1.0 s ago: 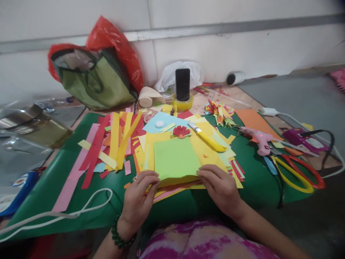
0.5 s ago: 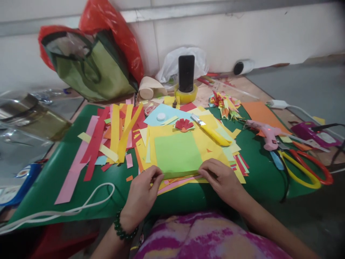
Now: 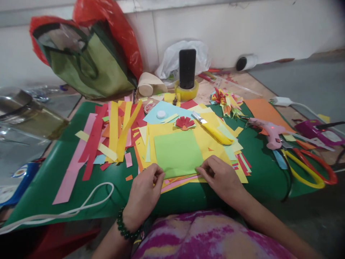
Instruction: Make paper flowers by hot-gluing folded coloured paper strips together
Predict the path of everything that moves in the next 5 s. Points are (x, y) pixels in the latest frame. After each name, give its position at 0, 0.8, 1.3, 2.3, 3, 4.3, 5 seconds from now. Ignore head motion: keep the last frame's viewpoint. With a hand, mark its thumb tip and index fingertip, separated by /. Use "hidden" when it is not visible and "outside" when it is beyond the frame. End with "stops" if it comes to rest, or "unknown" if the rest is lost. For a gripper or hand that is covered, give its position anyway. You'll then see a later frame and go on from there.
yellow-handled scissors: (299, 167) (299, 167) (299, 167) (299, 167) (299, 167) (299, 167) (284, 147)
red-handled scissors: (313, 164) (313, 164) (313, 164) (313, 164) (313, 164) (315, 156) (320, 156)
left hand: (163, 173)/(161, 179) (162, 172)/(163, 169) (159, 174)/(167, 160) (155, 193)/(167, 182) (183, 172)/(178, 169) (179, 170)/(175, 175) (178, 170)/(174, 177)
right hand: (199, 165)/(205, 174) (199, 165)/(204, 172) (200, 165)/(199, 162) (227, 174)/(209, 176) (297, 161)/(295, 155) (326, 162)/(313, 162) (272, 151)/(279, 150)

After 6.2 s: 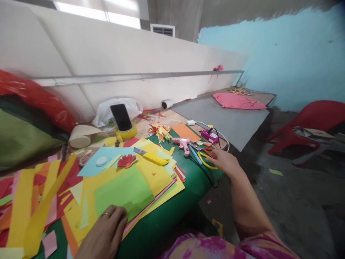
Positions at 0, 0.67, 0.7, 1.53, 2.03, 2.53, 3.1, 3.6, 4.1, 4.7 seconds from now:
bunch of multicoloured paper flower cuttings: (160, 132) (160, 132) (160, 132) (160, 132) (154, 135) (155, 136) (157, 132) (155, 124) (157, 122) (155, 132)
left hand: (124, 218)/(127, 225) (126, 216)/(126, 227) (127, 216)/(126, 227) (126, 217)/(128, 223) (125, 216)/(127, 223) (125, 217)/(128, 222) (124, 217)/(125, 224) (124, 215)/(125, 224) (125, 216)/(124, 226) (130, 220)/(129, 214)
right hand: (209, 156)/(211, 156) (208, 150)/(208, 150) (206, 150)/(206, 150) (168, 146)/(170, 146) (161, 141)/(160, 143) (155, 176)/(157, 180) (160, 126)/(162, 125) (154, 116)/(155, 113) (158, 119)/(160, 117) (145, 145)/(145, 141)

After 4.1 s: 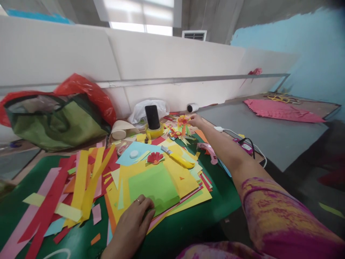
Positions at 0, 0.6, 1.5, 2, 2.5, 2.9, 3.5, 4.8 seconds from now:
light green paper sheet: (153, 190) (153, 190) (155, 191) (156, 181) (158, 178) (157, 181) (157, 176) (155, 203)
yellow utility knife: (177, 158) (177, 158) (188, 149) (231, 188) (211, 174) (209, 161) (222, 173) (193, 161)
stack of coloured paper sheets: (159, 183) (159, 183) (159, 183) (159, 183) (159, 183) (166, 181) (165, 176) (170, 202)
bunch of multicoloured paper flower cuttings: (183, 124) (181, 134) stops
left hand: (153, 207)/(151, 216) (157, 213)/(156, 207) (160, 213)/(156, 209) (154, 192)/(153, 200) (164, 196)/(161, 184) (166, 210)/(172, 200) (166, 191)/(170, 190) (190, 244)/(180, 191)
right hand: (185, 121)/(186, 120) (173, 145)/(173, 140) (198, 155)/(193, 150) (223, 197)/(228, 194) (214, 182)/(215, 178) (207, 169)/(215, 175) (220, 182)/(222, 186) (199, 173)/(205, 169)

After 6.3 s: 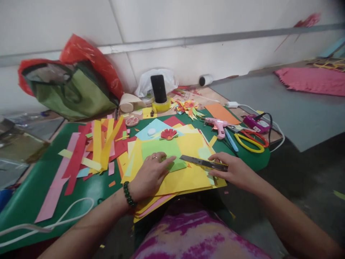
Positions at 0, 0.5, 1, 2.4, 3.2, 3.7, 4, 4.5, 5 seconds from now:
yellow utility knife: (205, 163) (208, 167) (208, 169) (205, 171) (198, 175) (193, 175) (190, 176) (185, 178) (187, 178)
left hand: (167, 169)/(175, 158) (179, 189)/(181, 164) unknown
right hand: (209, 169)/(208, 163) (214, 170)/(209, 166) (214, 173)/(209, 169) (209, 173)/(205, 170) (205, 176)/(200, 173) (203, 179)/(200, 174) (201, 179)/(197, 174) (195, 182)/(193, 177) (195, 181)/(193, 176)

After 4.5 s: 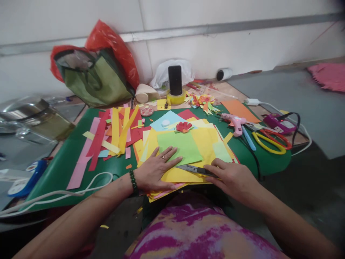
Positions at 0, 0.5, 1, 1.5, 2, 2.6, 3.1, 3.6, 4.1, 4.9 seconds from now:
yellow utility knife: (198, 170) (200, 170) (193, 170) (188, 171) (186, 171) (186, 172) (185, 172) (186, 175) (224, 138) (233, 145)
narrow light green paper strip: hidden hidden hidden hidden hidden hidden hidden hidden (190, 148) (185, 158)
left hand: (180, 191)/(183, 158) (171, 193)/(177, 159) unknown
right hand: (208, 174)/(205, 170) (207, 173)/(206, 169) (203, 174)/(201, 170) (196, 176)/(194, 170) (194, 176)/(193, 170) (195, 176)/(192, 171) (194, 176)/(192, 172) (197, 180)/(194, 176) (227, 141)/(230, 138) (189, 159)/(186, 149)

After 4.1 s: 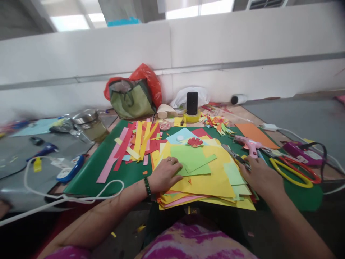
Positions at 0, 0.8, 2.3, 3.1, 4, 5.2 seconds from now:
yellow utility knife: (237, 158) (247, 166) hidden hidden hidden hidden
narrow light green paper strip: (202, 163) (197, 173) (129, 134) (138, 142) (143, 126) (133, 125)
left hand: (183, 176)/(182, 170) (184, 174)/(183, 167) (133, 138)/(127, 140) (126, 121)/(129, 122) (144, 128)/(147, 131) (134, 123)/(134, 127)
right hand: (241, 161)/(244, 160) (200, 174)/(198, 164) (155, 129)/(155, 133) (141, 117)/(143, 119) (147, 122)/(148, 125) unknown

